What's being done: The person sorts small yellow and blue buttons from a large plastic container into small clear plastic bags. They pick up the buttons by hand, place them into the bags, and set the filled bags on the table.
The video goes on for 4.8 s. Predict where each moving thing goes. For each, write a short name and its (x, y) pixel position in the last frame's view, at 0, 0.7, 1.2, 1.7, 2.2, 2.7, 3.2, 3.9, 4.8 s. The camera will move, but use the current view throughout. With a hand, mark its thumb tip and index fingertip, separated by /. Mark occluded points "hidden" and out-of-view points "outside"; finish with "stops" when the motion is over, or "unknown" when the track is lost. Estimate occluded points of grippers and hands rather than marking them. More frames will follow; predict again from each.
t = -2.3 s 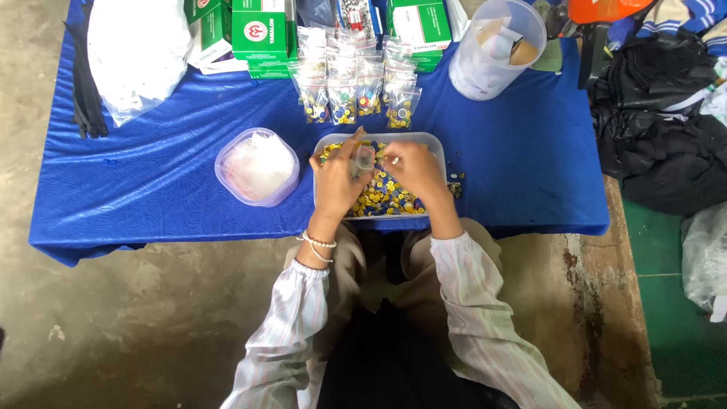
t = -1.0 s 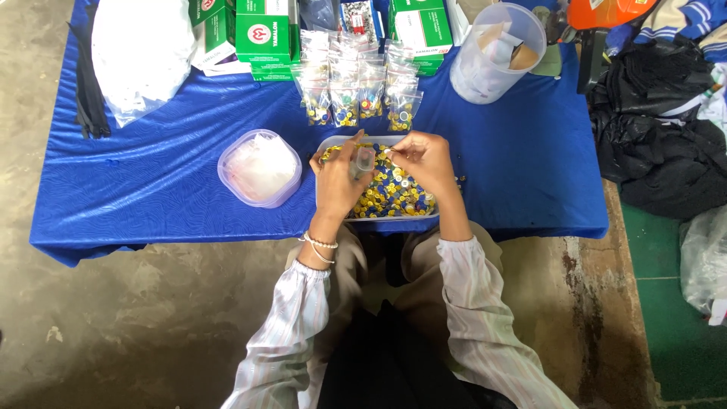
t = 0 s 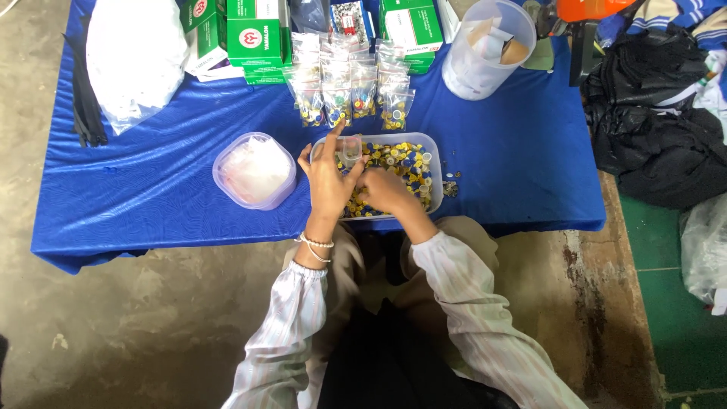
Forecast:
small clear zip bag: (351, 150) (352, 154) (361, 166) (362, 167) (361, 171) (362, 172) (364, 171) (361, 163) (344, 146)
left hand: (363, 160)/(343, 123) (365, 166)/(347, 129) (370, 183)/(362, 140) (369, 185)/(363, 142) (368, 187)/(364, 145) (369, 187)/(365, 148) (369, 188)/(365, 149) (368, 180)/(361, 139) (360, 152)/(332, 116)
right hand: (357, 197)/(359, 193) (374, 154)/(371, 146) (366, 165)/(362, 153) (369, 163)/(364, 154) (365, 164)/(364, 157) (364, 163)/(364, 158) (368, 160)/(366, 152) (369, 144)/(368, 141) (357, 180)/(365, 186)

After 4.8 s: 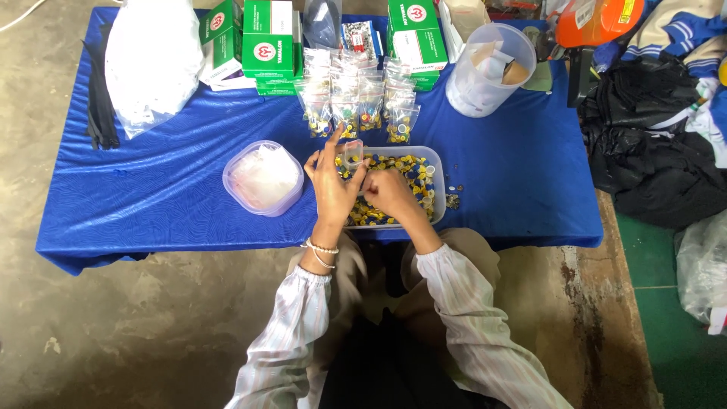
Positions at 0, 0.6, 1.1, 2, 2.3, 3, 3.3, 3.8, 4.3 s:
small clear zip bag: (353, 156) (365, 169) (365, 167) (394, 165) (393, 170) (394, 175) (382, 169) (372, 162) (367, 164)
left hand: (369, 161)/(344, 127) (375, 181)/(362, 137) (373, 182)/(362, 135) (393, 182)/(396, 173) (396, 188)/(396, 172) (378, 176)/(378, 201) (397, 183)/(384, 147) (384, 174)/(371, 156) (368, 177)/(366, 156)
right hand: (363, 190)/(370, 195) (378, 155)/(377, 149) (379, 156)/(379, 151) (413, 156)/(399, 148) (407, 163)/(394, 155) (411, 161)/(393, 154) (389, 164)/(383, 156) (386, 188)/(391, 198) (374, 181)/(375, 178)

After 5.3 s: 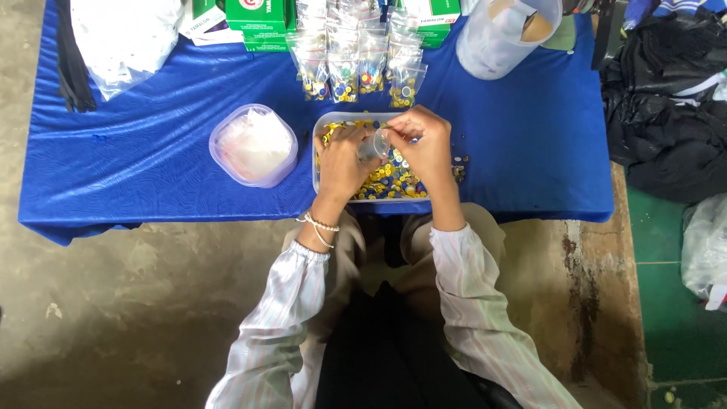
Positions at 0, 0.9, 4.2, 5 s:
small clear zip bag: (376, 144) (385, 141) (391, 90) (399, 89)
left hand: (379, 160)/(372, 137) (394, 145)/(383, 130) (222, 133)/(211, 126) (379, 131)/(366, 143)
right hand: (385, 129)/(388, 120) (386, 126)/(385, 132) (374, 94)/(377, 85) (361, 147)/(370, 142)

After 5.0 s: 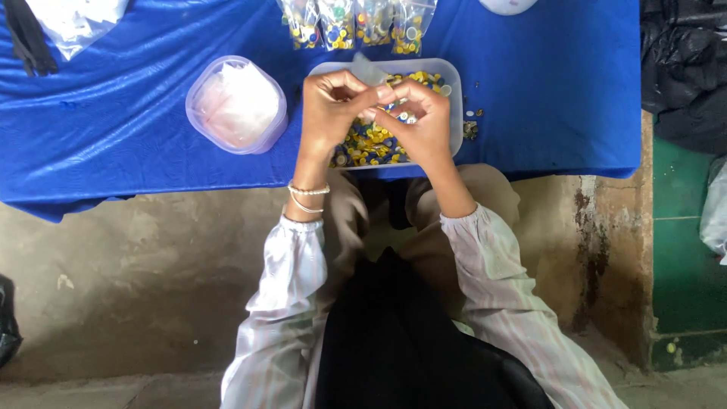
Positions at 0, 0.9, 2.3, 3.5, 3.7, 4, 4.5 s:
small clear zip bag: (370, 77) (359, 73) (393, 95) (367, 92) (364, 90) (348, 69) (351, 72)
left hand: (387, 90)/(371, 105) (384, 91)/(372, 104) (395, 119)/(382, 61) (389, 100)/(369, 80) (385, 97)/(366, 74) (369, 77)/(344, 60) (372, 78)/(348, 53)
right hand: (365, 110)/(376, 103) (383, 98)/(379, 100) (398, 100)/(408, 90) (394, 151)/(415, 146) (375, 137)/(373, 130) (347, 136)/(348, 117) (355, 139)/(346, 119)

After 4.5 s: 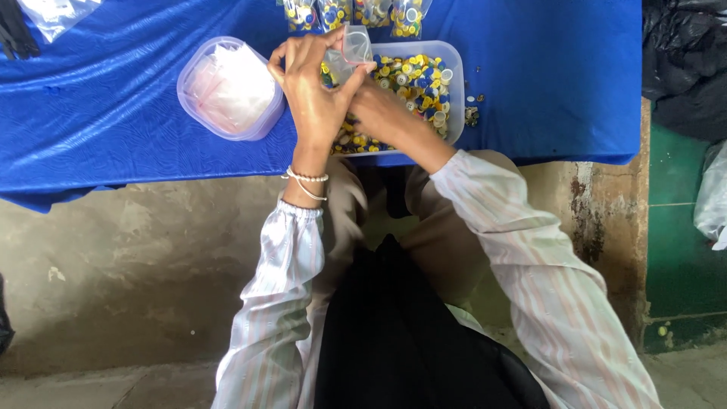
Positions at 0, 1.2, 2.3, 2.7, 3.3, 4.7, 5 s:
small clear zip bag: (350, 53) (368, 78) (370, 86) (372, 84) (373, 82) (360, 73) (362, 75)
few blue buttons: hidden hidden hidden hidden hidden (382, 81) (394, 64)
left hand: (372, 60)/(347, 34) (379, 89)/(369, 59) (388, 101)/(371, 78) (388, 101)/(370, 79) (388, 101)/(369, 77) (372, 85)/(356, 63) (376, 92)/(359, 67)
right hand: (353, 125)/(343, 104) (395, 74)/(395, 73) (376, 71)/(377, 56) (376, 73)/(375, 61) (380, 69)/(375, 60) (370, 87)/(375, 90) (387, 66)/(384, 65)

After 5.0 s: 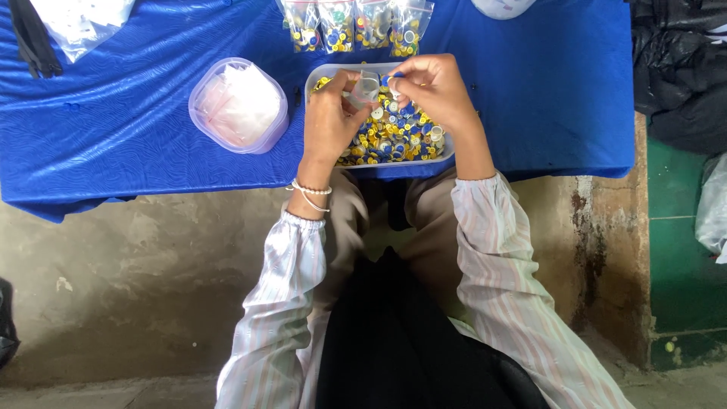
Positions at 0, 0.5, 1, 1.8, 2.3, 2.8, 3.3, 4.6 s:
few blue buttons: (393, 80) (391, 79) (394, 76) (385, 79) (379, 75) hidden hidden hidden
right hand: (387, 81)/(384, 81) (384, 83)/(379, 82) (377, 83)/(379, 75) (375, 84)/(374, 72) (376, 80)/(377, 71) (374, 88)/(375, 86) (395, 81)/(393, 86) (384, 70)/(394, 46)

